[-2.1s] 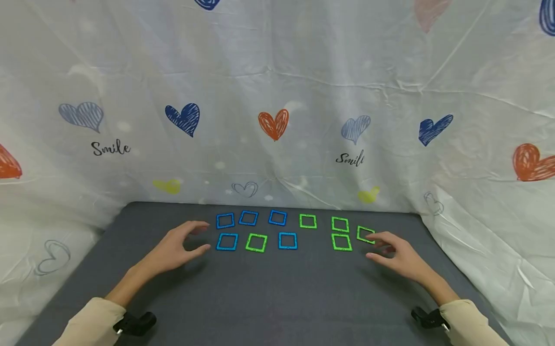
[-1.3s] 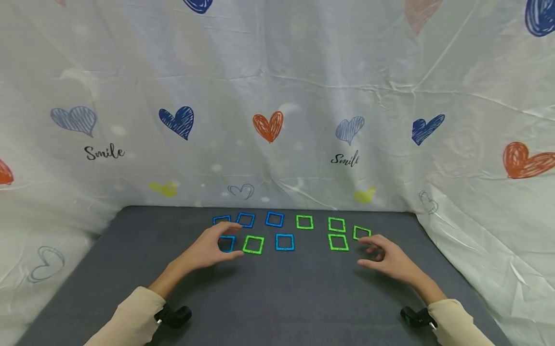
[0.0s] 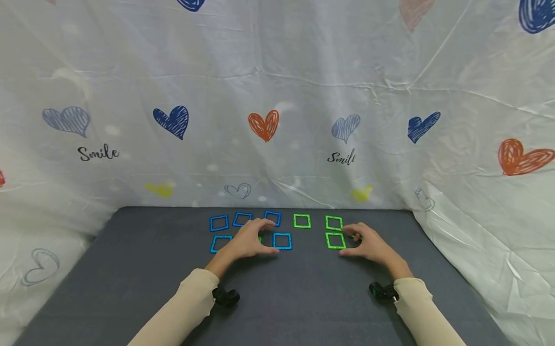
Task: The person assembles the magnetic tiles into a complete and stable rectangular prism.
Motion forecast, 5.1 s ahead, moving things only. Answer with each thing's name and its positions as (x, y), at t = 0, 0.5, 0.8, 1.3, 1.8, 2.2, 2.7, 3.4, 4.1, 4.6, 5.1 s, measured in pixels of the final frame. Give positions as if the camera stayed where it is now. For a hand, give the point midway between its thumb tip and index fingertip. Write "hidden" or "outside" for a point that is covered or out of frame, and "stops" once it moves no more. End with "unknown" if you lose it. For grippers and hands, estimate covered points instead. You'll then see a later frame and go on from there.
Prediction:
green square magnetic tile: (336, 240) (336, 240) (336, 240) (336, 240) (336, 241) (335, 242) (336, 242) (328, 243) (316, 243) (311, 245) (311, 245)
left hand: (275, 238) (277, 237) (278, 239) (279, 241) (279, 242) (280, 242) (280, 242) (285, 242) (288, 242) stops
right hand: (339, 242) (338, 242) (337, 243) (336, 242) (336, 243) (336, 244) (337, 244) (328, 245) (316, 245) (312, 247) (311, 247)

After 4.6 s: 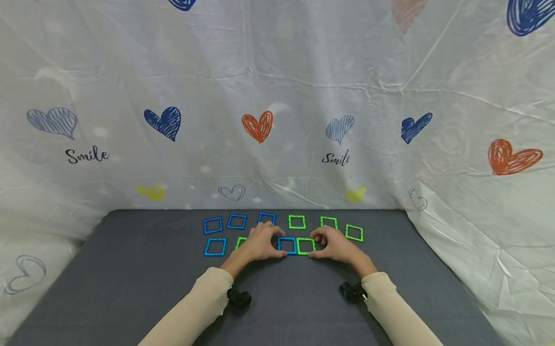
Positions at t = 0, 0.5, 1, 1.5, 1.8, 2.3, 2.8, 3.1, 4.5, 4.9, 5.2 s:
green square magnetic tile: (245, 246) (245, 246) (245, 246) (245, 246) (245, 246) (245, 246) (245, 246) (246, 247) (242, 235) (249, 237) (254, 239)
left hand: (284, 246) (285, 246) (271, 244) (254, 245) (247, 245) (240, 245) (240, 245) (240, 246) (237, 235) (247, 234) (253, 236)

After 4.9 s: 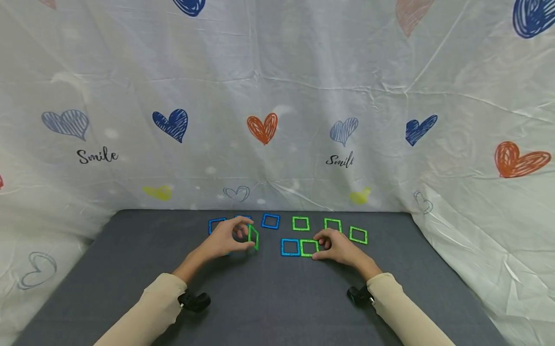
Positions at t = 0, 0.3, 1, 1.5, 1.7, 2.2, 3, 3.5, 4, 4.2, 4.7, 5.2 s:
green square magnetic tile: (253, 237) (258, 239) (266, 240) (272, 241) (274, 242) (279, 241) stops
left hand: (251, 235) (257, 236) (265, 238) (271, 239) (272, 239) (280, 238) stops

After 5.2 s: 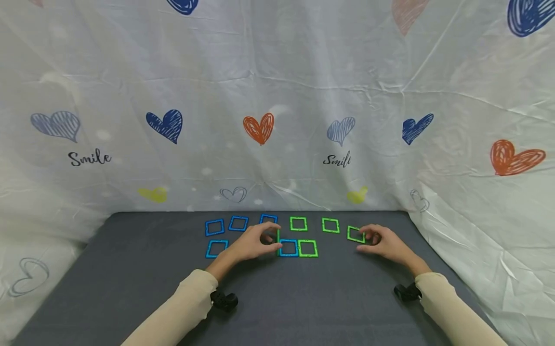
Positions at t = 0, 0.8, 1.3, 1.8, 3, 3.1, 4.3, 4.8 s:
green and red square magnetic tile: (356, 235) (356, 234) (357, 235) (357, 231) (338, 237) (336, 240) (323, 246) (313, 247)
right hand: (357, 242) (358, 242) (359, 241) (359, 239) (342, 240) (341, 241) (327, 242) (317, 244)

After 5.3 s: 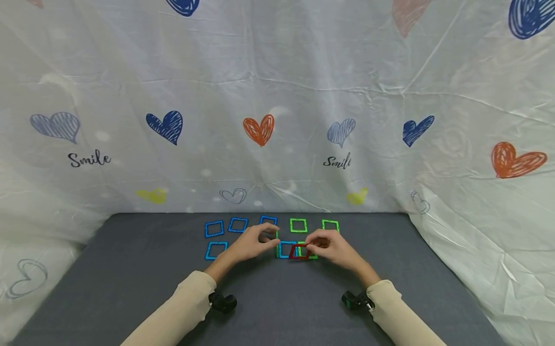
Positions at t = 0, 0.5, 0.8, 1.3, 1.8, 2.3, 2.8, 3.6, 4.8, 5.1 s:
green and red square magnetic tile: (300, 252) (293, 255) stops
right hand: (305, 247) (297, 250) (296, 249) (294, 250) (292, 250) (291, 250) (292, 250) (291, 249) (312, 243) (327, 241)

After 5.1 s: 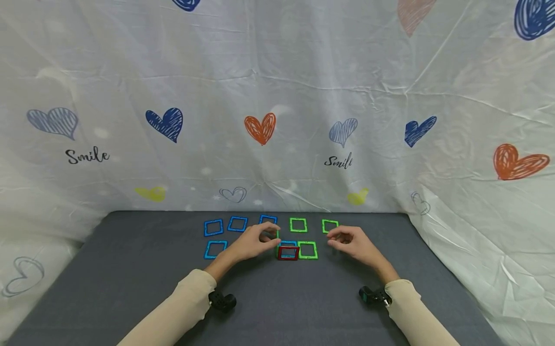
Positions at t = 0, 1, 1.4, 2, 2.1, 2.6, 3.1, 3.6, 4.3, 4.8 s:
green square magnetic tile: (330, 227) (330, 227) (330, 227) (332, 227) (332, 228) (334, 228) (334, 231) (334, 236) (329, 246) (328, 250)
right hand: (327, 241) (336, 235) (333, 233) (333, 234) (333, 235) (335, 236) (336, 237) (338, 239) (334, 243) (332, 246)

